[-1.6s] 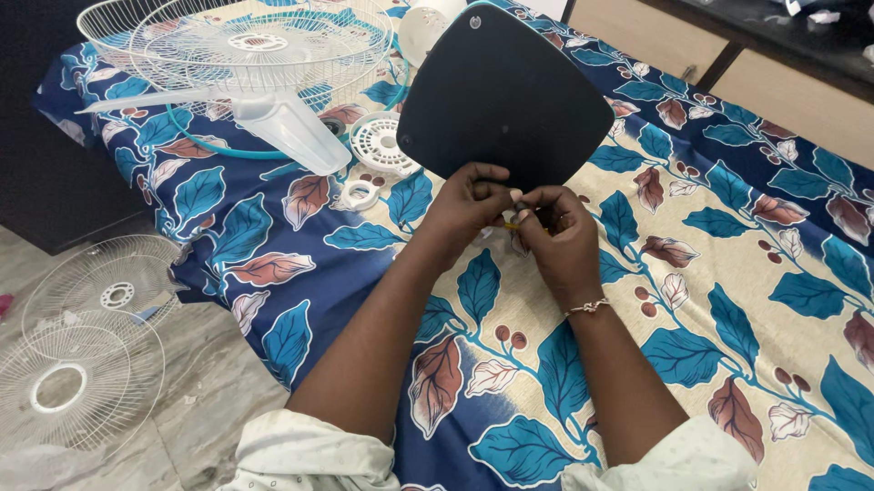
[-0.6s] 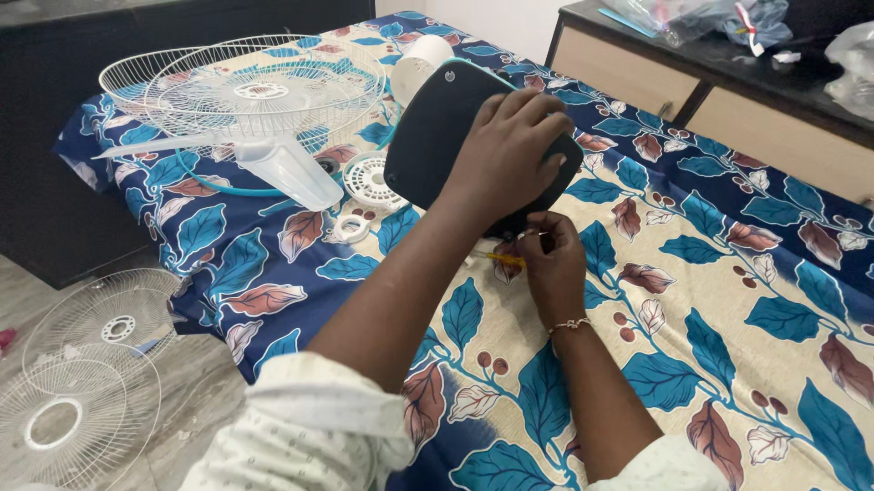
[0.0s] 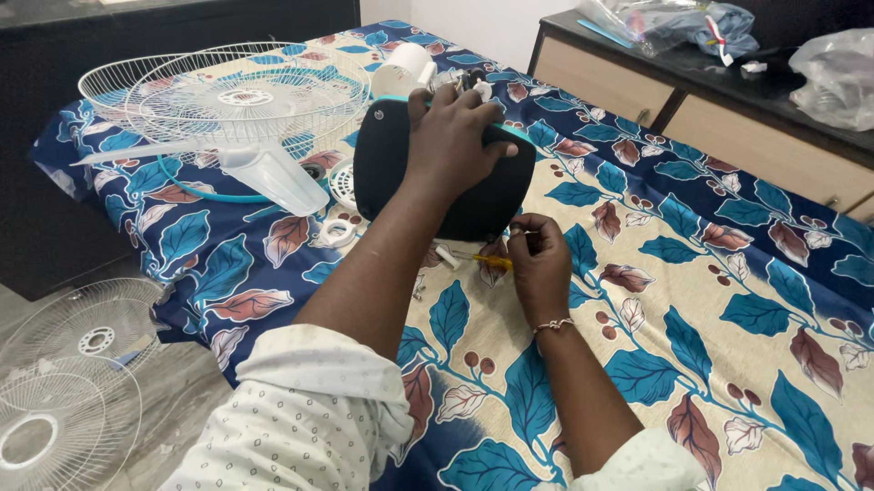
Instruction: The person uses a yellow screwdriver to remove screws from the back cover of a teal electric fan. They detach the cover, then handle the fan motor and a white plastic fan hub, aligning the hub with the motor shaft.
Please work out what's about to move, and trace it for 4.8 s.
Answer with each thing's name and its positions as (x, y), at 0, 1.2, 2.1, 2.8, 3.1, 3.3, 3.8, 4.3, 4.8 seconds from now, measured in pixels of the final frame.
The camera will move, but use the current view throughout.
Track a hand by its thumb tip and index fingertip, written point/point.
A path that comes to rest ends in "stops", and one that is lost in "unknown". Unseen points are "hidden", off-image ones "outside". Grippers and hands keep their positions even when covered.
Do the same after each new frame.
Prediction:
yellow screwdriver: (492, 261) (492, 261) (492, 261) (491, 257) (543, 210) (549, 206) (549, 208) (543, 194) (545, 186)
right hand: (512, 229)/(514, 225) (531, 164)/(537, 152) (530, 159)/(535, 155) (505, 267)/(508, 254) (543, 213)/(551, 197) (548, 208)/(555, 189) (545, 203)/(552, 187) (548, 192)/(544, 186) (543, 188)/(554, 195)

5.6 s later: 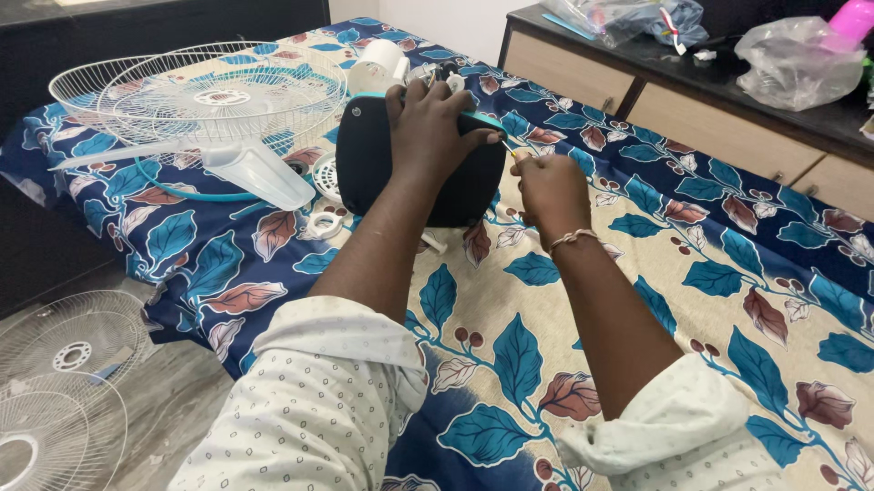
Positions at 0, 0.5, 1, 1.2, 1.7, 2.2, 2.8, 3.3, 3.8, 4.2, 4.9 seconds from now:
right hand: (522, 165)/(517, 180) (510, 169)/(525, 173) (514, 174)/(520, 169) (520, 166)/(529, 169) (522, 165)/(528, 165) (513, 163)/(512, 164) (513, 157)/(512, 175) (514, 152)/(528, 155) (518, 156)/(502, 160) (507, 153)/(522, 151) (505, 156)/(514, 152)

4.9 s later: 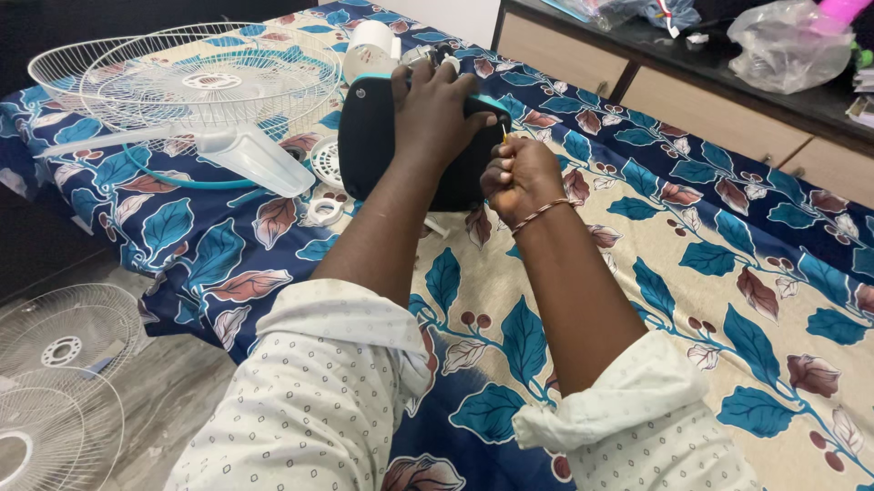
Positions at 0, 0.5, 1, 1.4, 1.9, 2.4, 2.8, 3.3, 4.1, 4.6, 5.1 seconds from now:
right hand: (500, 144)/(509, 140) (506, 147)/(520, 165) (503, 139)/(496, 145) (508, 150)/(516, 155) (511, 134)/(503, 133) (502, 146)/(510, 156) (497, 135)/(490, 137) (511, 142)/(511, 151) (517, 145)/(522, 148) (514, 154)/(509, 147) (515, 145)/(523, 157)

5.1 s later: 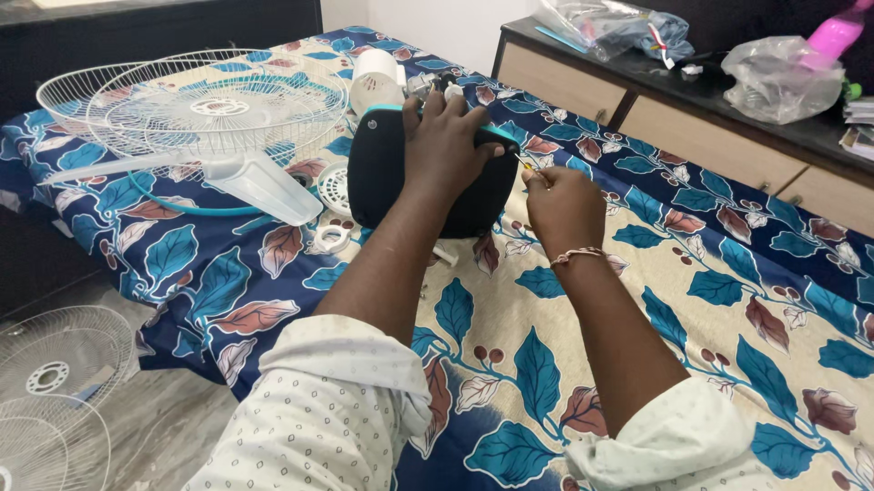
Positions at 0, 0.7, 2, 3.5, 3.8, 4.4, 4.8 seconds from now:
yellow screwdriver: (531, 169) (529, 191) (523, 165) (521, 171) (522, 168) (511, 216) (514, 226)
left hand: (502, 151)/(484, 114) (501, 149)/(486, 111) (495, 151)/(482, 113) (494, 154)/(483, 116) (495, 157)/(484, 118) (488, 160)/(483, 115) (484, 157)/(493, 98)
right hand: (527, 171)/(535, 182) (525, 176)/(529, 183) (522, 162)/(525, 175) (513, 178)/(526, 171) (517, 165)/(524, 170) (510, 223)/(508, 216) (504, 234)/(509, 225)

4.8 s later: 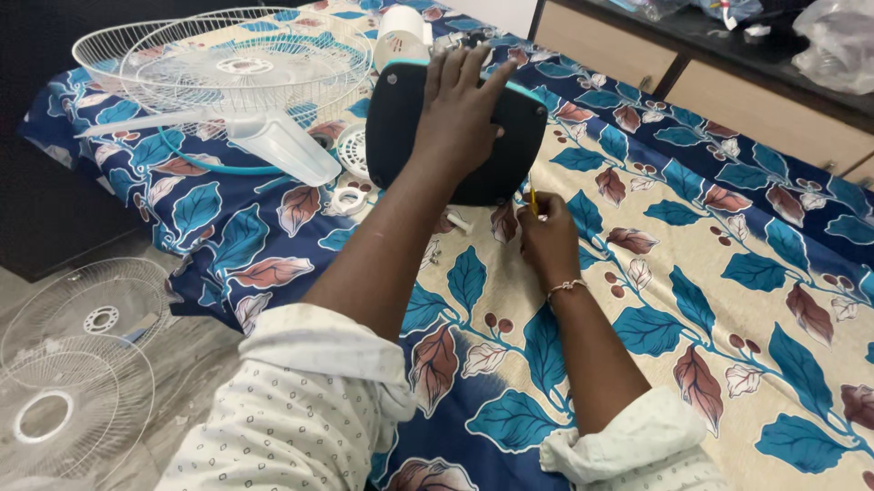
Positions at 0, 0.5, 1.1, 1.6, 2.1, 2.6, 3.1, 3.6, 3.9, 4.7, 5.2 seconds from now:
teal fan body with black base cover and motor: (456, 131) (462, 130) (462, 130) (462, 130) (462, 130) (462, 130) (462, 130) (462, 130) (462, 130) (456, 128) (485, 114)
left hand: (504, 127)/(516, 60) (494, 180)/(498, 170) (448, 165)/(451, 158) (393, 200)/(392, 194) (390, 218)/(400, 212) (416, 215)/(419, 204) (408, 206)/(412, 196) (386, 194)/(392, 182) (378, 195)/(391, 187) (363, 183)/(378, 197) (391, 192)/(376, 168)
right hand: (523, 210)/(529, 202) (526, 212)/(531, 203) (524, 216)/(537, 192) (520, 215)/(530, 200) (467, 252)/(454, 227) (434, 273)/(419, 263) (435, 269)/(431, 256) (417, 282)/(411, 275) (412, 249)/(407, 239) (405, 137)/(412, 92) (485, 145)/(557, 91)

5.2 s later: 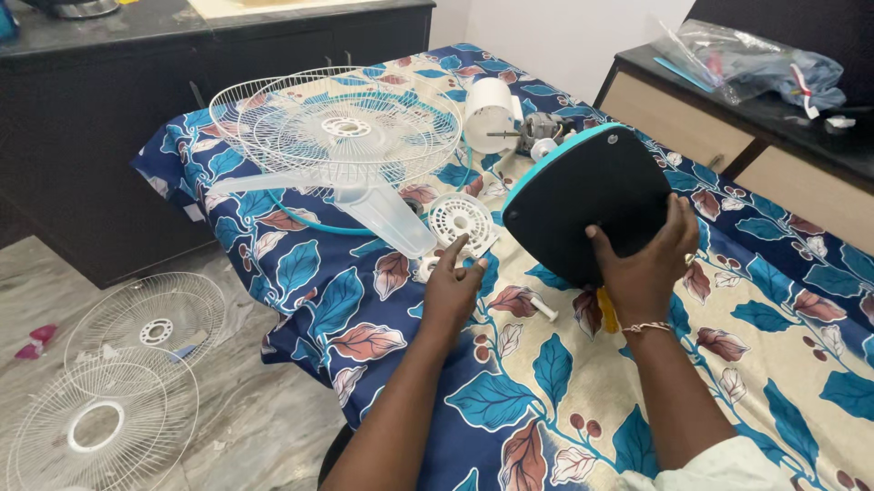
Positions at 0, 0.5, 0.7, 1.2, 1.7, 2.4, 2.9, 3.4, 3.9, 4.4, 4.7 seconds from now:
teal fan body with black base cover and motor: (584, 198) (594, 204) (617, 203) (663, 191) (706, 205) (696, 206) (696, 209) (692, 201) (751, 190) (723, 187) (715, 201)
left hand: (484, 264)/(467, 236) (534, 261)/(516, 238) (565, 242)/(547, 234) (617, 257)/(614, 243) (553, 228)/(549, 231) (551, 237)/(545, 236) (548, 232)/(545, 235) (544, 231)/(540, 238) (549, 235)/(544, 238) (550, 249)/(543, 238) (549, 234)/(539, 235)
right hand: (586, 231)/(675, 193) (594, 249)/(687, 206) (614, 244)/(704, 212) (615, 263)/(698, 208) (701, 260)/(758, 226) (691, 256)/(685, 268) (553, 181)/(544, 187) (555, 168)/(550, 165) (644, 164)/(637, 187) (652, 184)/(653, 217) (616, 196)/(619, 227)

